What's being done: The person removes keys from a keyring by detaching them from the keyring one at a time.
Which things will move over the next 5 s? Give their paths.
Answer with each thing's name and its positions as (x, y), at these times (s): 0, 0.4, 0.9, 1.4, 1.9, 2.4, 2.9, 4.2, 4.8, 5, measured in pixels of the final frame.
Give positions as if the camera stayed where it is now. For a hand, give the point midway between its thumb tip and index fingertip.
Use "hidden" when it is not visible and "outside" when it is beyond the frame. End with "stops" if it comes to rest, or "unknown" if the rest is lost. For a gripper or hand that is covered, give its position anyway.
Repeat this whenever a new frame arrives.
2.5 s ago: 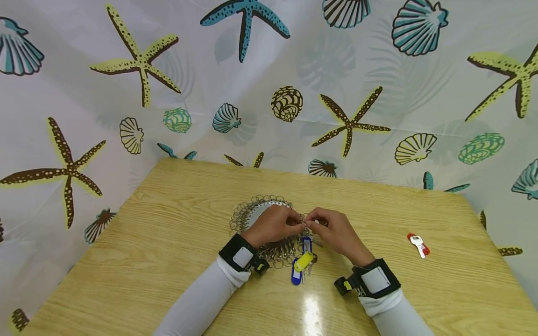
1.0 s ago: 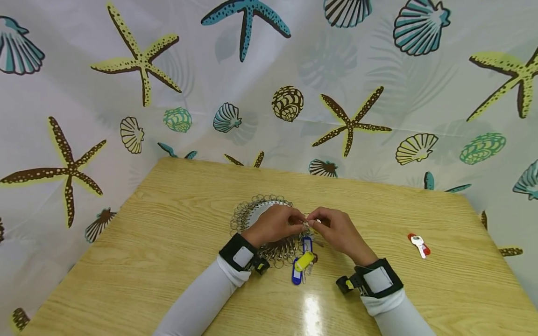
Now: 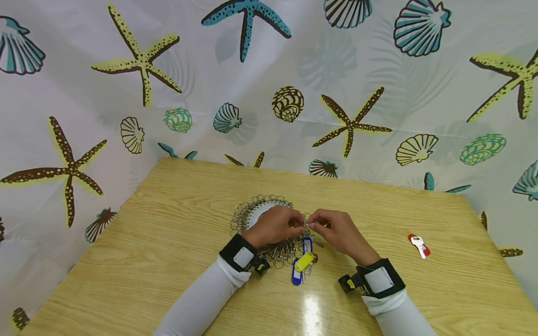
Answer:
key with yellow tag: hidden hidden (345, 239) (383, 241) (395, 241) stops
key with blue tag: (308, 245) (308, 245) (308, 245) (308, 245) (308, 245) (308, 245) (308, 245) (306, 245) (314, 235) (318, 235)
left hand: (305, 226) (305, 230) (299, 243) (295, 245) (297, 241) (299, 241) (300, 239) (301, 222) stops
right hand: (308, 222) (314, 219) (334, 222) (373, 224) (384, 225) (388, 226) (389, 229) (303, 232) (311, 219) (312, 216)

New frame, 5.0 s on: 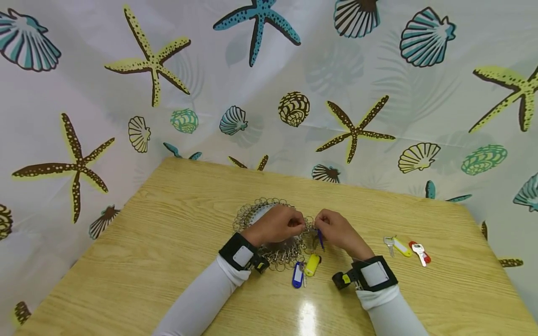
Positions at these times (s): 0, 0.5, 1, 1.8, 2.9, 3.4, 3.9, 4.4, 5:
key with blue tag: (320, 239) (323, 237) (327, 227) (326, 225) stops

